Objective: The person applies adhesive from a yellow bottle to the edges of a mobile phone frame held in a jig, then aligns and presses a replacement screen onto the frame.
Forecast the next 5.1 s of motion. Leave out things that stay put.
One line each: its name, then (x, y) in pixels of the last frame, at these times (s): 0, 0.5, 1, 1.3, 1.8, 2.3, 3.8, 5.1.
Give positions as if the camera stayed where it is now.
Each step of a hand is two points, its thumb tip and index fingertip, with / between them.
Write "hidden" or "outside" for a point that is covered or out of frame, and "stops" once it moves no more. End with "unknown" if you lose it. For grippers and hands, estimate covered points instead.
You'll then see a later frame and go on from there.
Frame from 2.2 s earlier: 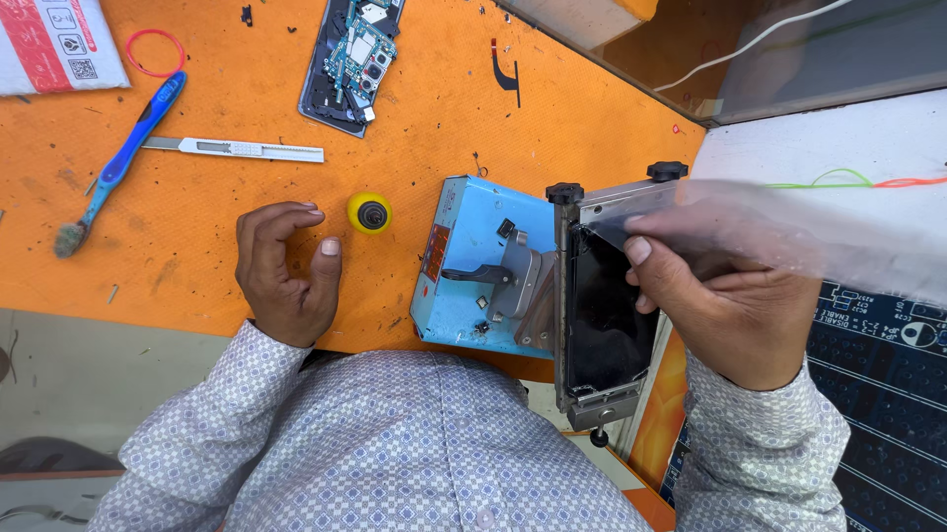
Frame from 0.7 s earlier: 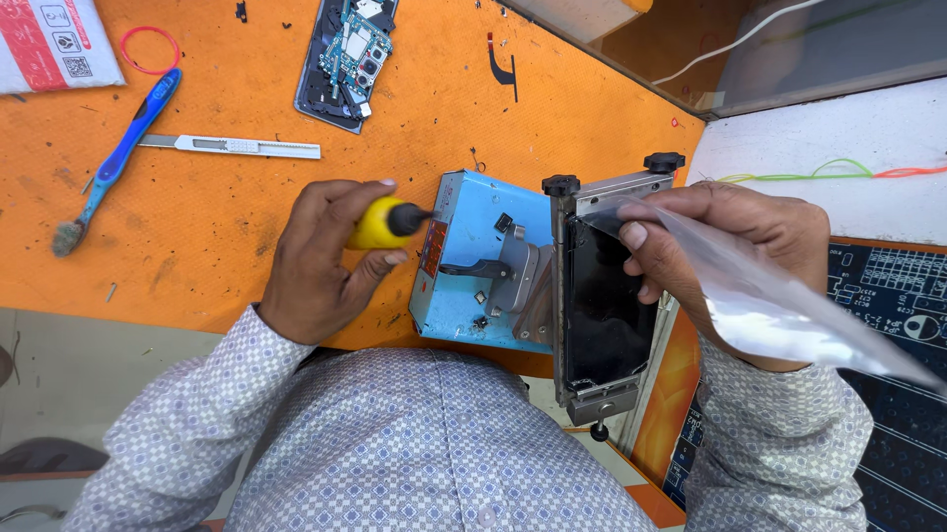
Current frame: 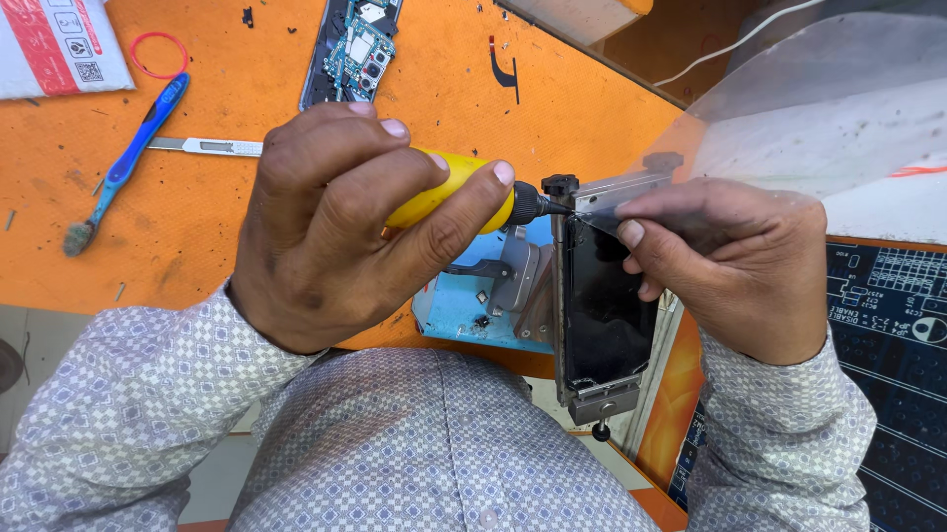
yellow squeeze bottle with black nozzle: (451, 194) (451, 194) (394, 189) (362, 197) stops
clear plastic sheet: (784, 133) (790, 120) (784, 118) (782, 117) (750, 95) (723, 92) (778, 121) (570, 341)
left hand: (452, 198)/(507, 180) (467, 208)/(509, 189) (422, 211)/(388, 149) (392, 214)/(351, 169) (392, 220)/(350, 166) (391, 219)/(344, 168) (392, 224)/(336, 162) (382, 220)/(337, 167)
right hand: (633, 224)/(630, 214) (631, 222)/(628, 208) (633, 222)/(631, 205) (632, 221)/(628, 202) (635, 216)/(626, 201) (637, 211)/(621, 192) (653, 216)/(650, 201) (612, 273)/(611, 242)

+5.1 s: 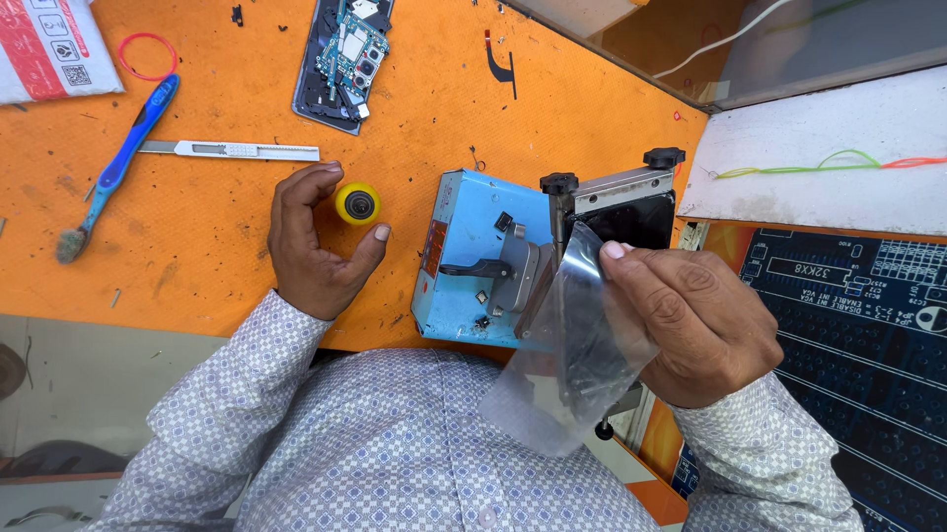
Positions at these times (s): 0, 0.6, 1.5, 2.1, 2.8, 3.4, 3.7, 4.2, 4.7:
yellow squeeze bottle with black nozzle: (357, 204) (357, 204) (357, 204) (357, 204) (357, 204) (357, 204) (357, 204) (357, 204) (410, 230)
clear plastic sheet: (570, 347) (579, 318) (578, 342) (815, 213) (728, 353) (779, 289) (786, 261) (757, 315) (775, 278)
left hand: (380, 225)/(332, 174) (379, 225)/(333, 175) (383, 226)/(339, 180) (384, 227)/(339, 177) (384, 227)/(337, 176) (384, 227)/(337, 176) (384, 227)/(337, 176) (384, 224)/(345, 176) (428, 253)/(426, 189)
right hand: (612, 277)/(610, 247) (613, 263)/(609, 249) (596, 303)/(587, 281) (712, 271)/(706, 254) (631, 262)/(633, 238) (624, 256)/(631, 236) stops

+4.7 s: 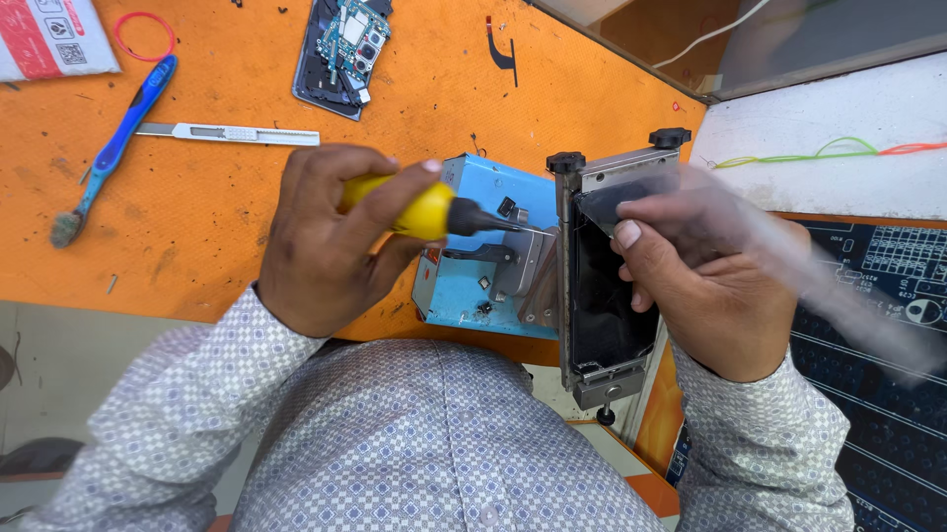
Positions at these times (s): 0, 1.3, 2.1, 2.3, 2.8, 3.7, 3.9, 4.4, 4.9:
yellow squeeze bottle with black nozzle: (414, 208) (385, 169) (355, 189) stops
clear plastic sheet: (777, 254) (800, 134) (798, 148) (795, 159) (798, 157) (784, 118) (781, 106) (789, 122) (676, 332)
left hand: (431, 235)/(430, 167) (426, 195)/(386, 132) (390, 205)/(348, 161) stops
right hand: (629, 232)/(636, 213) (624, 232)/(623, 218) (634, 219)/(638, 206) (630, 228)/(631, 213) (625, 233)/(627, 218) (635, 212)/(633, 195) (634, 203)/(630, 193) (651, 199)/(652, 168) (628, 230)/(638, 194)

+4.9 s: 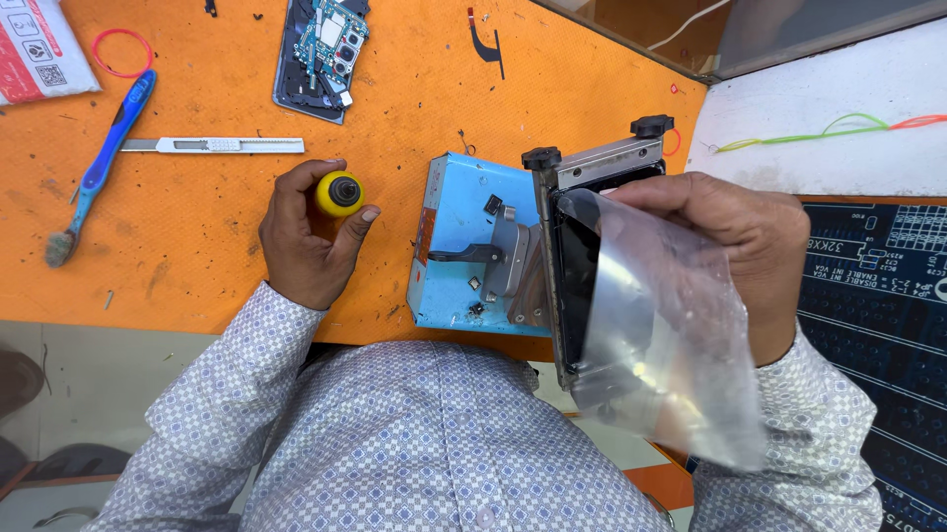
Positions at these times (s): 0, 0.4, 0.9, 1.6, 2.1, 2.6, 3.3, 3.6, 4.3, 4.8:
yellow squeeze bottle with black nozzle: (339, 194) (339, 195) (337, 194) (350, 200) (433, 169) (435, 160) (415, 173) (369, 193) (372, 202) (371, 201)
clear plastic sheet: (666, 328) (773, 164) (764, 156) (760, 153) (744, 225) (741, 198) (749, 155) (701, 264) (736, 134) (725, 246)
left hand: (376, 206)/(331, 168) (377, 208)/(331, 167) (375, 207)/(330, 168) (387, 223)/(344, 166) (415, 165)/(458, 136) (414, 174)/(464, 134) (413, 168)/(427, 138) (413, 213)/(362, 162) (406, 221)/(368, 173) (404, 219)/(367, 172)
right hand: (612, 224)/(620, 186) (619, 209)/(619, 182) (619, 189)/(611, 171) (612, 186)/(597, 159) (621, 192)/(599, 157) (620, 187)/(604, 164) (621, 186)/(603, 157) (637, 196)/(612, 156) (609, 180)/(596, 153) (624, 200)/(607, 162)

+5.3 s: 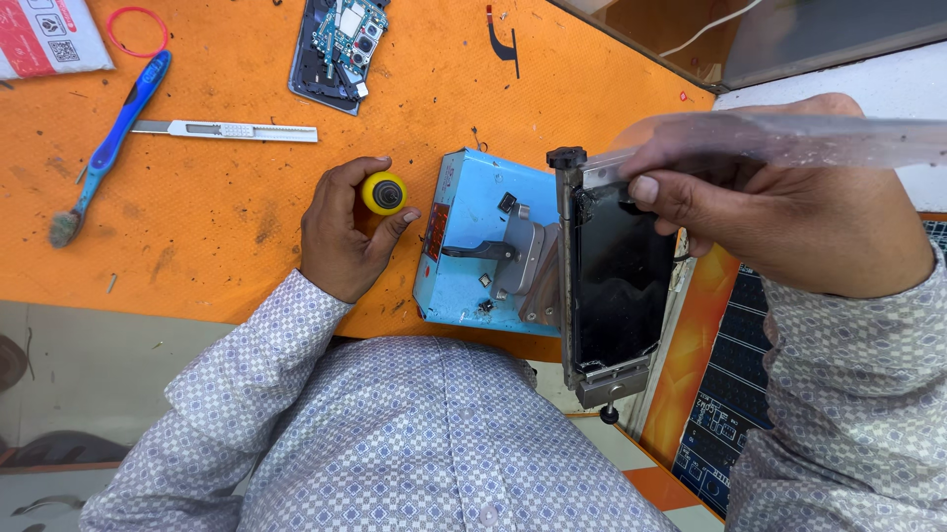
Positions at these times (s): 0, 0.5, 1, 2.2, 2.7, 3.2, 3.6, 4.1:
clear plastic sheet: (769, 143) (773, 164) (765, 74) (650, 337) (642, 326) (760, 260) (768, 144) (773, 76)
right hand: (637, 185)/(624, 156) (638, 188)/(627, 157) (645, 189)/(629, 163) (630, 237)/(622, 209) (634, 234)/(621, 206) (670, 191)/(660, 163) (651, 185)/(641, 170) (647, 187)/(634, 171)

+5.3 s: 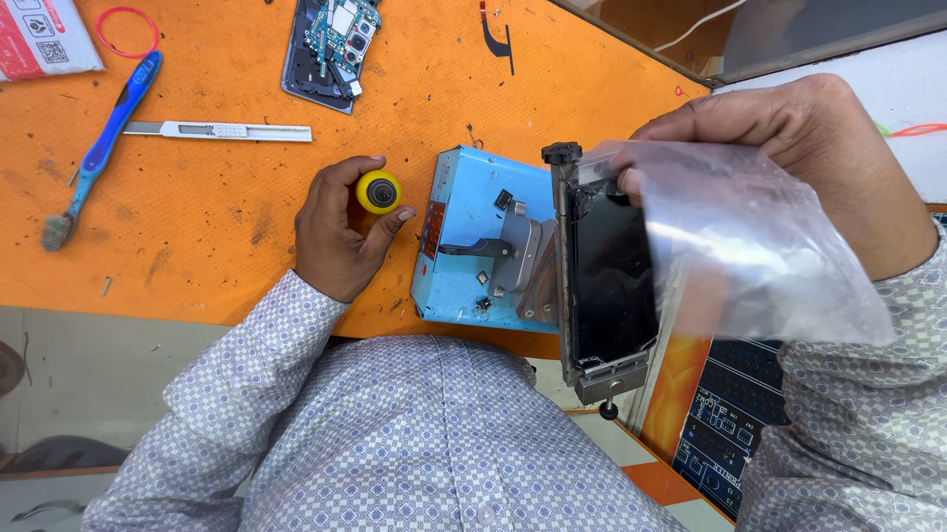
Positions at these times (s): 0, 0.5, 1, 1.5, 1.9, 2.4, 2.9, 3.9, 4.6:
yellow squeeze bottle with black nozzle: (377, 192) (378, 193) (378, 194) (397, 196) (448, 157) (447, 144) (433, 156) (385, 193) (383, 192)
clear plastic sheet: (747, 244) (768, 134) (769, 112) (780, 81) (783, 99) (785, 100) (757, 205) (732, 60) (725, 61)
left hand: (411, 211)/(374, 164) (411, 211)/(375, 164) (413, 212)/(374, 164) (426, 224)/(398, 154) (443, 162)/(463, 115) (431, 158)/(473, 117) (436, 164)/(436, 111) (418, 209)/(382, 162) (417, 209)/(383, 163)

